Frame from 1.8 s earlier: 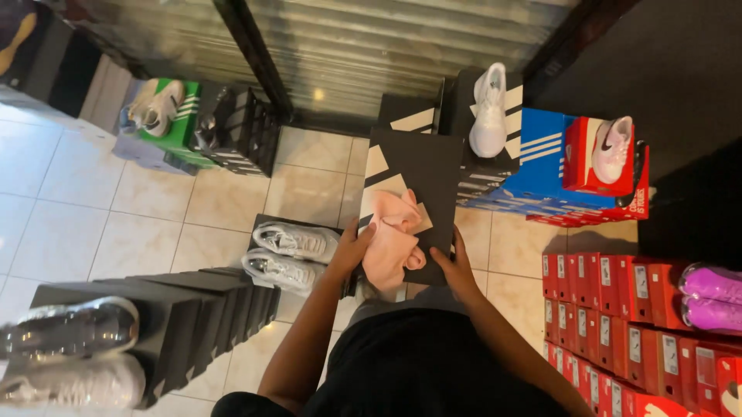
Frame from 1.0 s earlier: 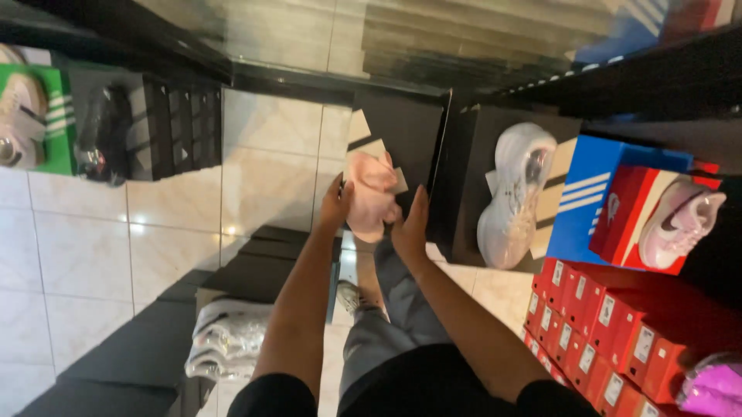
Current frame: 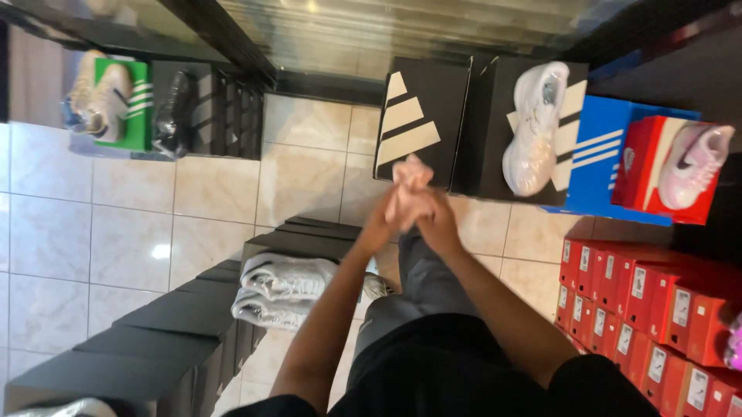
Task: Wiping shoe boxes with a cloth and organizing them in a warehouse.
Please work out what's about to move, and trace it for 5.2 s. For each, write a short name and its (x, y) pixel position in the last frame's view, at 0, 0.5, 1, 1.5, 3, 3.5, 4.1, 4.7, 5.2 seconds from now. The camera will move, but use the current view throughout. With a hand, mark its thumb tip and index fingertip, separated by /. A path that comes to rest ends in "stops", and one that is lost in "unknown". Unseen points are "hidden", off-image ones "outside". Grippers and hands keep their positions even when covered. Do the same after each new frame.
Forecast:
pink cloth: (409, 189) (405, 256) (516, 188) (586, 120) (526, 202) (553, 193) (462, 241) outside outside
white knit sneaker: (536, 127) (536, 127) (536, 127) (508, 143) (500, 139) (505, 136) (457, 123) stops
left hand: (408, 209)/(399, 181) (403, 269)/(401, 243) (506, 183)/(498, 173) (503, 183)/(482, 151) (519, 171)/(494, 142) (520, 173)/(502, 149) (445, 254)/(443, 226) outside outside
right hand: (416, 215)/(416, 191) (410, 289)/(400, 260) (510, 209)/(512, 196) (589, 133)/(587, 115) (524, 201)/(530, 176) (562, 196)/(563, 174) (467, 242)/(460, 212) outside/(352, 415) outside

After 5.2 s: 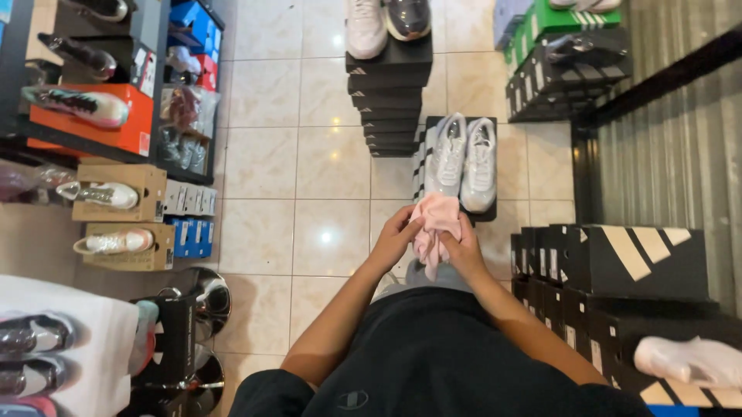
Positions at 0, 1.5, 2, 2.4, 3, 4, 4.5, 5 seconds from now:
pink cloth: (435, 226) (417, 85) (393, 125) (483, 96) (429, 118) (510, 87) (505, 61) (404, 113)
white plastic-wrapped sneaker: (366, 25) (368, 50) (430, 116) (416, 153) (429, 72) (433, 111) (435, 80) (450, 12)
left hand: (421, 221)/(424, 209) (358, 81)/(350, 47) (389, 95)/(426, 107) (412, 124)/(432, 142) (407, 81)/(417, 57) (409, 93)/(435, 79) (379, 70)/(434, 70) (419, 12)/(487, 53)
right hand: (439, 234)/(444, 215) (409, 103)/(434, 83) (374, 134)/(393, 114) (465, 107)/(505, 84) (404, 130)/(438, 120) (517, 82)/(511, 78) (490, 55)/(493, 56) (363, 65)/(398, 55)

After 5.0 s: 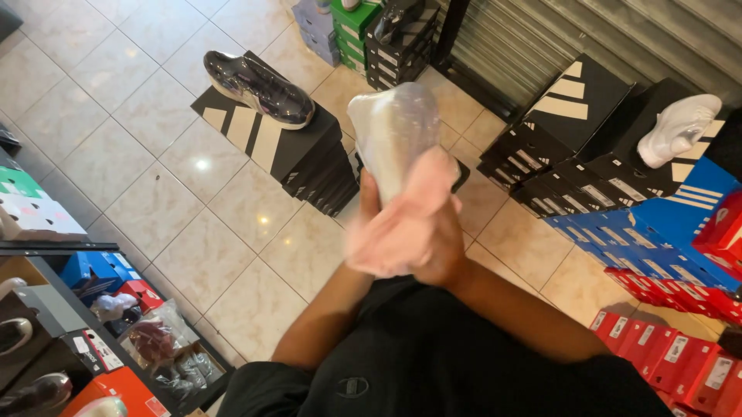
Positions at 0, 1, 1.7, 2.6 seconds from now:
pink cloth: (406, 220) (456, 147) (492, 256) (686, 291)
white plastic-wrapped sneaker: (395, 141) (421, 216) (460, 190) (605, 283)
left hand: (376, 166)/(459, 144) (387, 170)/(435, 175) (431, 199)/(434, 173) (606, 246)/(597, 247)
right hand: (339, 220)/(354, 186) (470, 164)/(466, 163) (457, 257)/(435, 249) (684, 263)/(721, 268)

